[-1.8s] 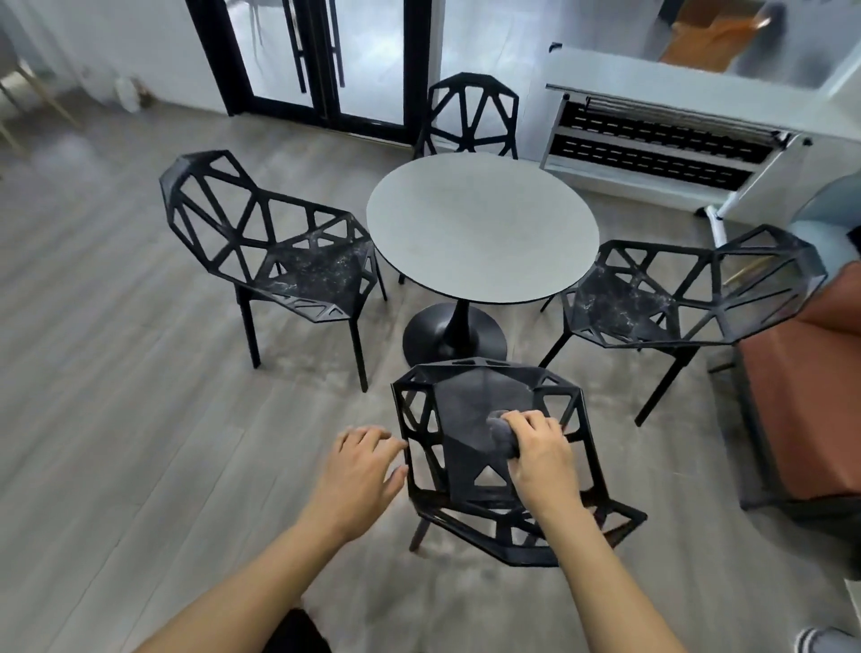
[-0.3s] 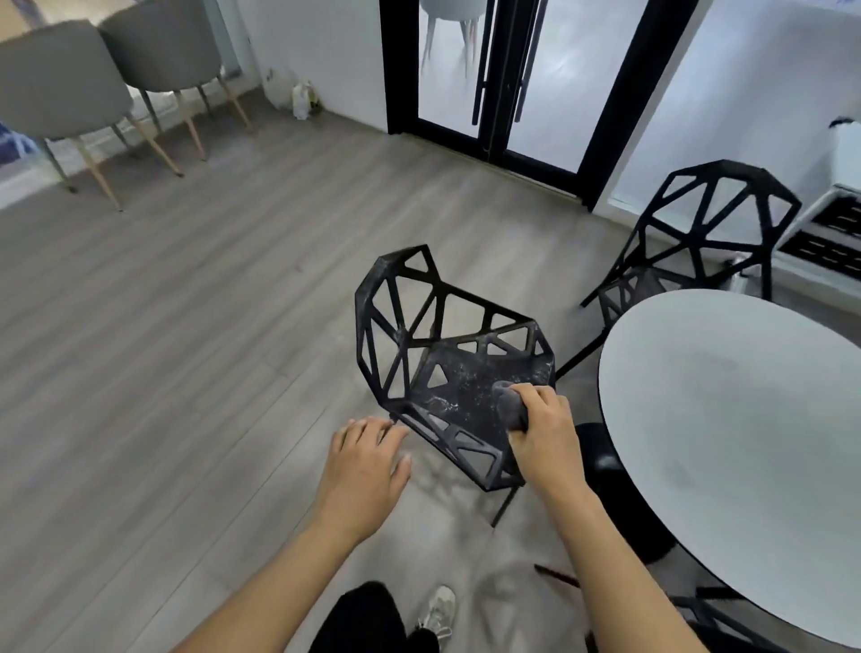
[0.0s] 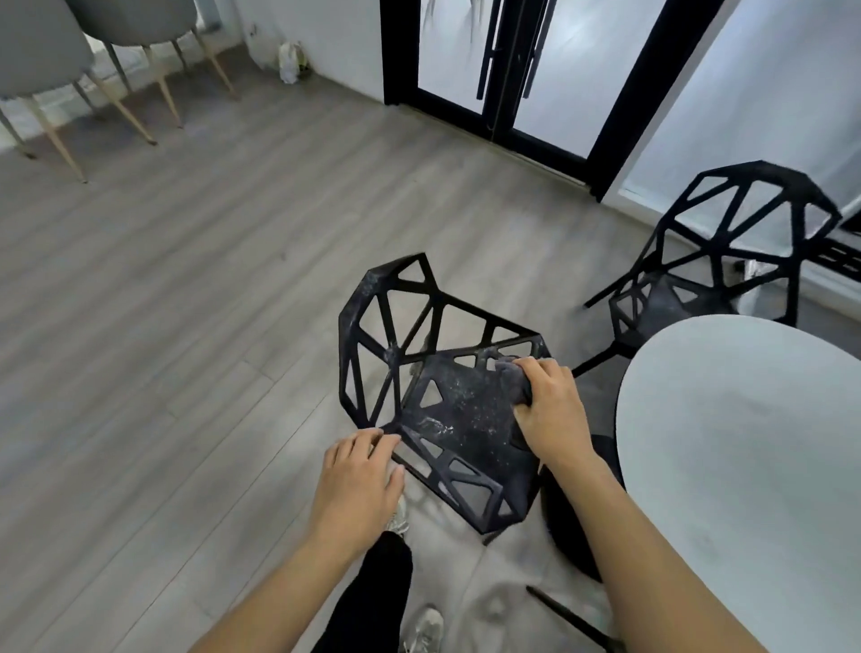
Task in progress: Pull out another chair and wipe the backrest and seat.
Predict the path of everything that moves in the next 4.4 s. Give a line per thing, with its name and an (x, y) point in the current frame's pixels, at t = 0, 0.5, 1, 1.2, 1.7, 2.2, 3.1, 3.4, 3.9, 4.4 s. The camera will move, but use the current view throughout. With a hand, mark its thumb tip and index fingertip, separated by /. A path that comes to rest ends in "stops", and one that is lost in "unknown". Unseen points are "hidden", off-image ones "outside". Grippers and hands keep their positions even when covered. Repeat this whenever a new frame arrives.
black lattice chair: (433, 390) (430, 393) (426, 406) (424, 386) (447, 345) (468, 350) (477, 355) stops
dark gray cleaning cloth: (515, 380) (484, 300) (481, 309) (489, 303) (538, 307) (566, 366) (580, 240) (534, 240) (481, 230) (554, 251)
left hand: (397, 467)/(395, 447) (388, 393)/(346, 362) (390, 404)/(339, 386) (385, 379)/(338, 359) (398, 301)/(366, 269) (436, 269)/(416, 233) (467, 232)/(472, 234) (465, 232)/(464, 240) stops
right hand: (518, 400)/(514, 368) (491, 311)/(486, 295) (489, 316)/(481, 308) (496, 309)/(491, 303) (539, 315)/(540, 311) (560, 374)/(567, 372) (589, 234)/(599, 228) (522, 250)/(532, 224) (474, 223)/(483, 217) (552, 250)/(564, 241)

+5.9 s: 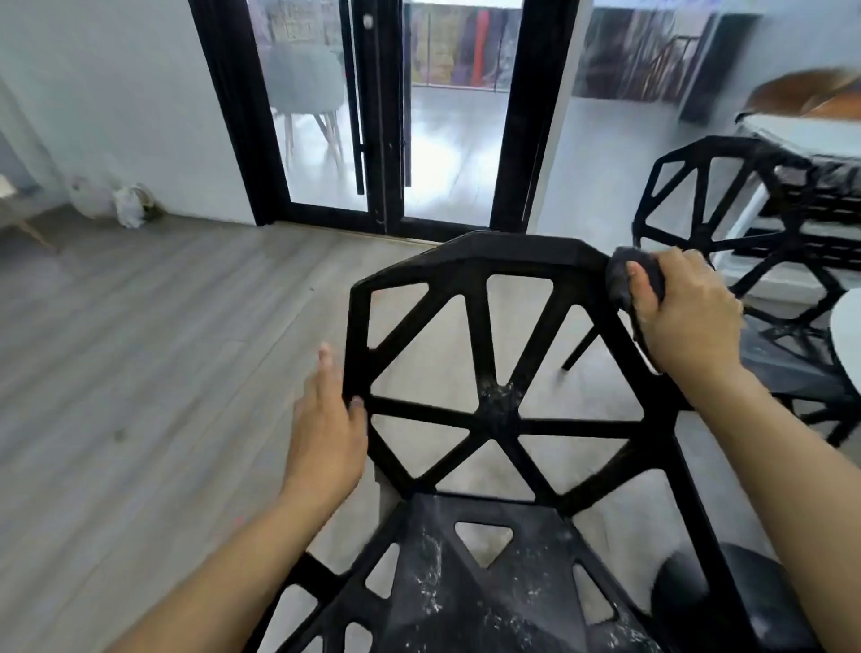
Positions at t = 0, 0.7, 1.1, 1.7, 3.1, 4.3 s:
black lattice chair: (487, 506) (488, 509) (483, 509) (502, 516) (483, 507) (485, 511)
dark gray cleaning cloth: (630, 277) (463, 279) (485, 266) (380, 382) (490, 369) (508, 371)
left hand: (354, 398)/(329, 347) (324, 455)/(333, 450) (326, 455)/(332, 451) (326, 453)/(331, 451) (403, 343)/(402, 303) (386, 354)/(399, 303)
right hand: (636, 265)/(654, 272) (406, 286)/(407, 247) (451, 264)/(455, 230) (378, 384)/(387, 364) (478, 394)/(471, 366) (507, 396)/(515, 373)

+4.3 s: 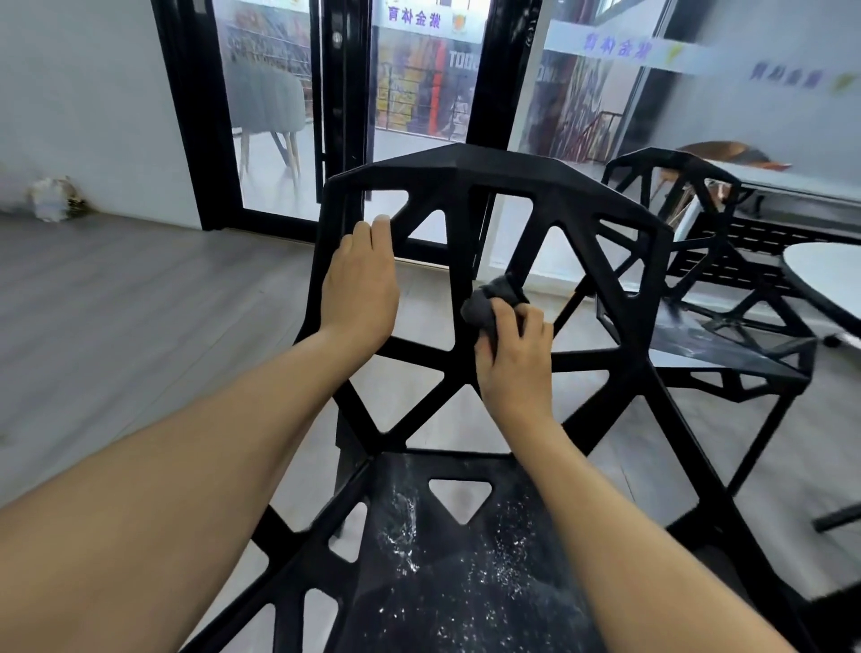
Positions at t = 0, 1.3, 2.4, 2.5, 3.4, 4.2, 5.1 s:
black lattice chair: (464, 464) (463, 463) (459, 465) (448, 464) (437, 462) (447, 475) (449, 479)
dark gray cleaning cloth: (490, 307) (504, 222) (413, 352) (361, 337) (355, 339) (293, 352) (404, 349)
left hand: (359, 277)/(376, 222) (362, 276)/(377, 224) (349, 301)/(368, 231) (292, 341)/(297, 285) (257, 387)/(265, 409) (252, 397)/(261, 415) (253, 400)/(264, 400)
right hand: (488, 334)/(496, 310) (519, 257)/(517, 218) (379, 350)/(375, 319) (351, 340)/(351, 312) (354, 334)/(362, 320) (300, 368)/(302, 338) (417, 363)/(412, 340)

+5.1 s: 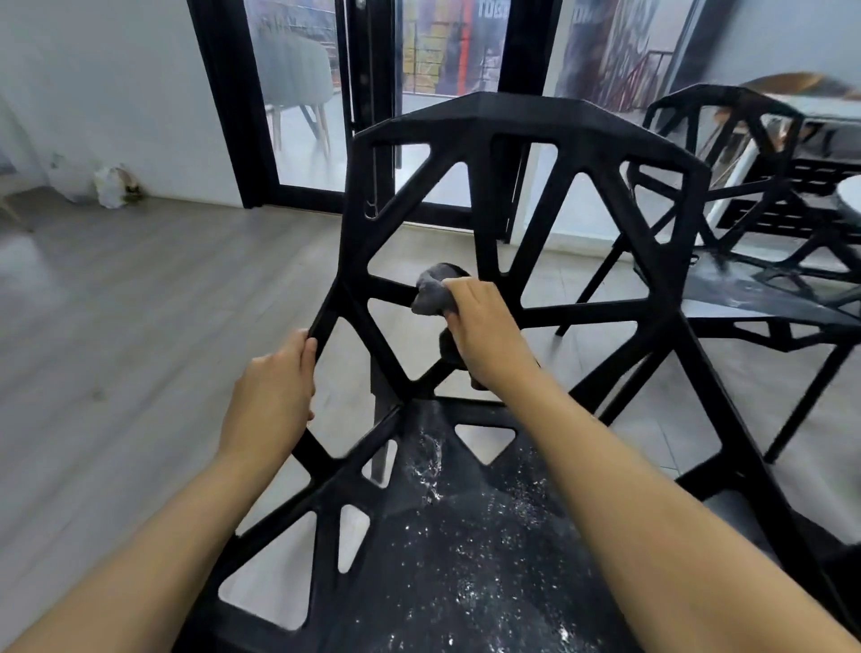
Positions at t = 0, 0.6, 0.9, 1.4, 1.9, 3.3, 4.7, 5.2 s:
black lattice chair: (484, 413) (482, 412) (483, 415) (484, 414) (485, 414) (488, 415) (515, 425) (522, 431)
dark gray cleaning cloth: (440, 296) (525, 304) (573, 308) (595, 142) (631, 287) (559, 258) (419, 396) (428, 397)
left hand: (310, 338)/(319, 341) (469, 315)/(458, 296) (461, 312)/(457, 310) (460, 312)/(467, 298) (462, 305)/(460, 304) (469, 299)/(467, 306) (285, 388)/(298, 366) (284, 386)/(295, 364)
right hand: (453, 309)/(447, 287) (531, 312)/(546, 299) (595, 315)/(594, 300) (585, 139)/(595, 94) (631, 306)/(621, 287) (561, 244)/(573, 226) (433, 418)/(431, 384) (445, 417)/(450, 393)

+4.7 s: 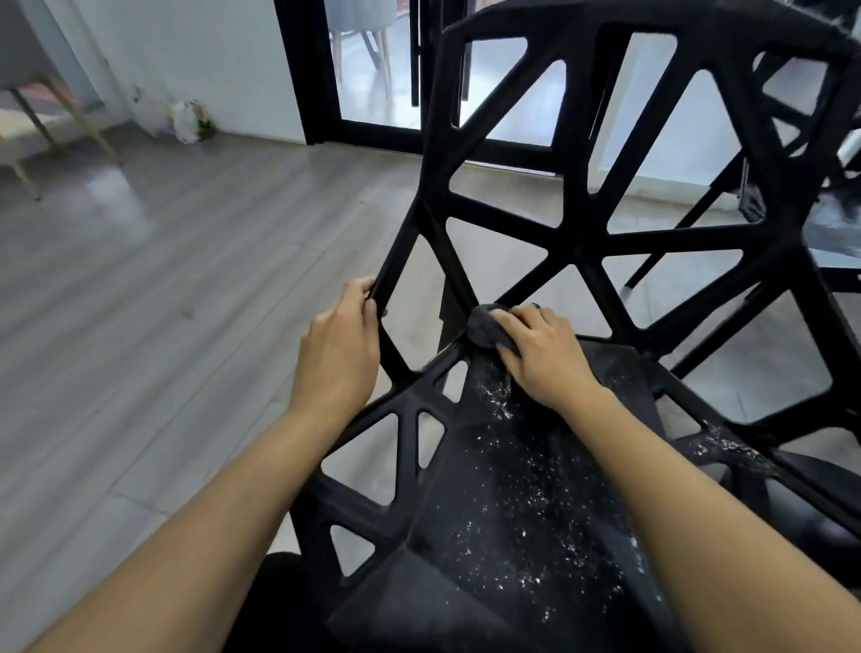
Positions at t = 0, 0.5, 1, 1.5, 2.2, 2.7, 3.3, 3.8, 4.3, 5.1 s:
black lattice chair: (592, 357) (597, 365) (557, 346) (556, 338) (535, 317) (532, 328) (536, 337) (545, 334) (542, 338) (570, 331)
dark gray cleaning cloth: (488, 326) (497, 328) (464, 413) (482, 398) (373, 268) (367, 274) (293, 465) (462, 308) (447, 427) (499, 318)
left hand: (369, 298)/(380, 280) (367, 297)/(376, 279) (366, 287)/(376, 267) (361, 286)/(376, 279) (317, 349)/(355, 325) (280, 338)/(333, 335) (332, 312)/(352, 315) (342, 317)/(356, 327) (341, 318)/(358, 320) (456, 367)/(450, 331)
right hand: (501, 348)/(501, 315) (513, 348)/(519, 326) (476, 436)/(471, 399) (500, 421)/(495, 389) (388, 291)/(383, 250) (383, 295)/(382, 255) (327, 483)/(301, 438) (471, 320)/(482, 304) (470, 446)/(459, 416) (522, 342)/(515, 323)

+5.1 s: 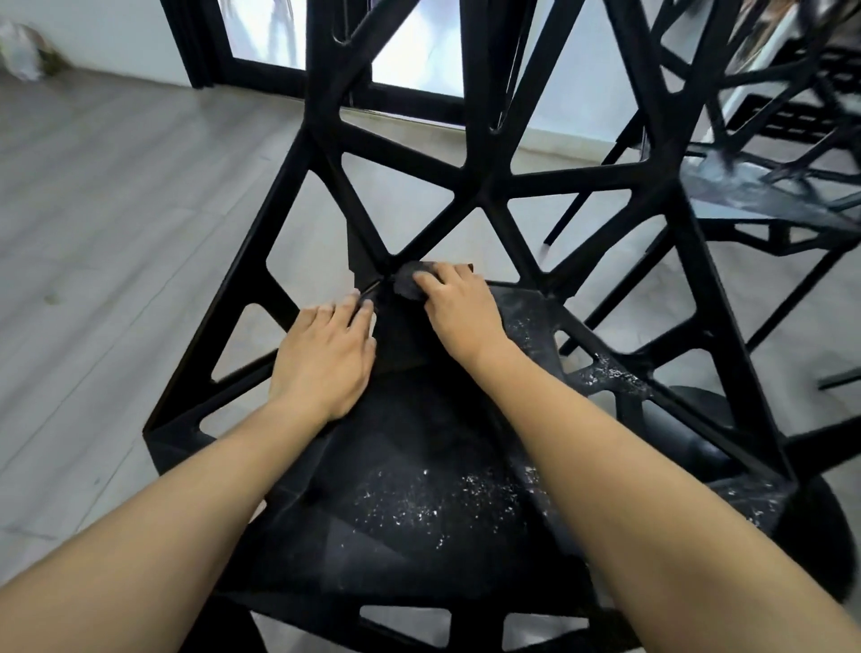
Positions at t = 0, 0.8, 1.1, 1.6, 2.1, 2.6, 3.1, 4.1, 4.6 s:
black lattice chair: (484, 289) (461, 277) (460, 290) (450, 333) (426, 355) (454, 358) (441, 372) (464, 327) (465, 321)
dark gray cleaning cloth: (413, 280) (443, 290) (481, 306) (415, 405) (238, 468) (526, 466) (283, 531) (486, 458) (507, 348)
left hand: (367, 337)/(359, 298) (357, 337)/(358, 300) (353, 340)/(357, 305) (232, 474)/(249, 421) (185, 485)/(210, 414) (196, 481)/(222, 433) (165, 482)/(209, 449) (405, 454)/(419, 410) (405, 445)/(421, 401)
right hand: (438, 304)/(430, 285) (468, 303)/(455, 287) (503, 318)/(487, 306) (434, 416)/(418, 387) (233, 530)/(272, 464) (541, 483)/(541, 467) (306, 582)/(326, 524) (505, 481)/(498, 447) (524, 365)/(515, 350)

